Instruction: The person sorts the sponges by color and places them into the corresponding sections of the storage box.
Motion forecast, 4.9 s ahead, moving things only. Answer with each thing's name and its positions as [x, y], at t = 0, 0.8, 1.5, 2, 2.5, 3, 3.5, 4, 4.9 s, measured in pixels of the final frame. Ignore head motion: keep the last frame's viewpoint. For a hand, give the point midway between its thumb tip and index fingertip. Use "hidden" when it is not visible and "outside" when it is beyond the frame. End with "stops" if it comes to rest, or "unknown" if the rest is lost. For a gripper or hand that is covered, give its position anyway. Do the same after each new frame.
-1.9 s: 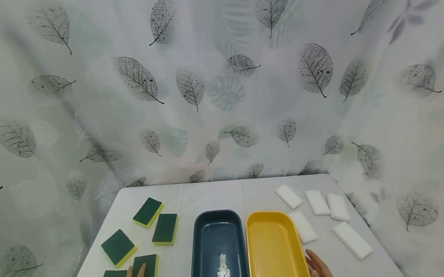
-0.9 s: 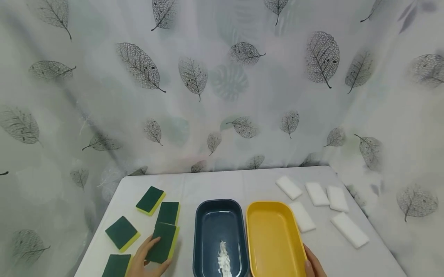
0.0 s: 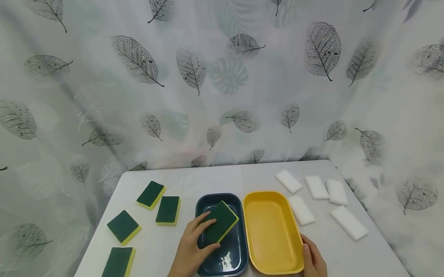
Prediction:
green and yellow sponge: [220, 222] [254, 228] [275, 235] [278, 245] [279, 249] stops
left hand: [221, 233] [256, 238] [274, 244] [279, 254] [278, 259] [279, 256] [278, 240] [258, 221] [192, 204]

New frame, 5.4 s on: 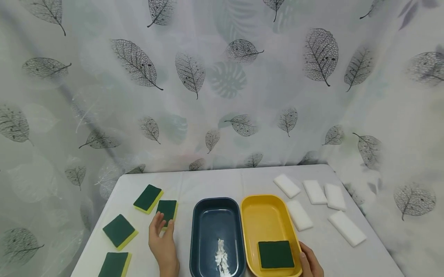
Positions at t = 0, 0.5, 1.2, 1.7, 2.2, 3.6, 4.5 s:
green and yellow sponge: [166, 212] [166, 212] [165, 215] [166, 214] [165, 214] [184, 209] [219, 209]
left hand: [166, 216] [150, 229] [160, 224] [163, 224] [161, 223] [171, 212] [206, 208]

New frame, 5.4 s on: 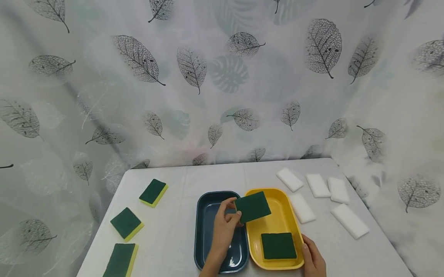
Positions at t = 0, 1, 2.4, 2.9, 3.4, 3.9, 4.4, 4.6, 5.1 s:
green and yellow sponge: [253, 207] [270, 214] [277, 221] stops
left hand: [240, 205] [264, 211] [269, 223] [272, 226] [266, 225] [233, 224] [196, 224] [183, 225] [146, 234]

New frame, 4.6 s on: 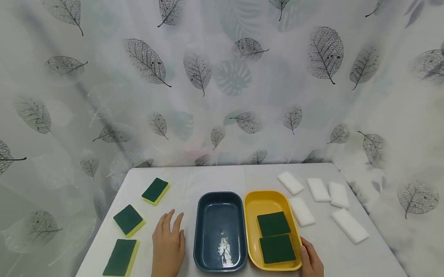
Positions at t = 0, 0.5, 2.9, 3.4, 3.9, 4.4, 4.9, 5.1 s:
green and yellow sponge: [121, 258] [121, 258] hidden [153, 229] [180, 216] [205, 207] [229, 201] [237, 198]
left hand: [184, 224] [148, 230] unknown

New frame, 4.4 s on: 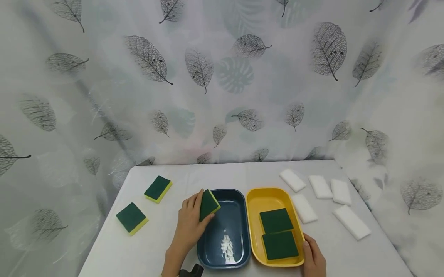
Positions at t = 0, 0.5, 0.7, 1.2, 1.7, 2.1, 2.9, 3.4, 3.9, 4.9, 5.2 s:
green and yellow sponge: [209, 205] [233, 198] [240, 195] [259, 195] [269, 196] [270, 198] [272, 202] [272, 204] [271, 205] [272, 204] [269, 205]
left hand: [210, 203] [236, 196] [243, 194] [262, 194] [272, 196] [273, 198] [274, 200] [276, 207] [276, 208] [275, 206] [269, 199]

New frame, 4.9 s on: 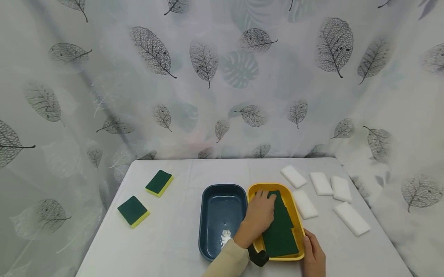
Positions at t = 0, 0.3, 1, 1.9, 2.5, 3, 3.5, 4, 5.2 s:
green and yellow sponge: [133, 212] [133, 212] [133, 212] [133, 212] [133, 212] [133, 212] [133, 211] [134, 210] [153, 193]
left hand: [276, 201] [271, 194] [228, 185] [167, 198] [142, 207] [142, 210] [141, 211] [141, 210] [159, 199]

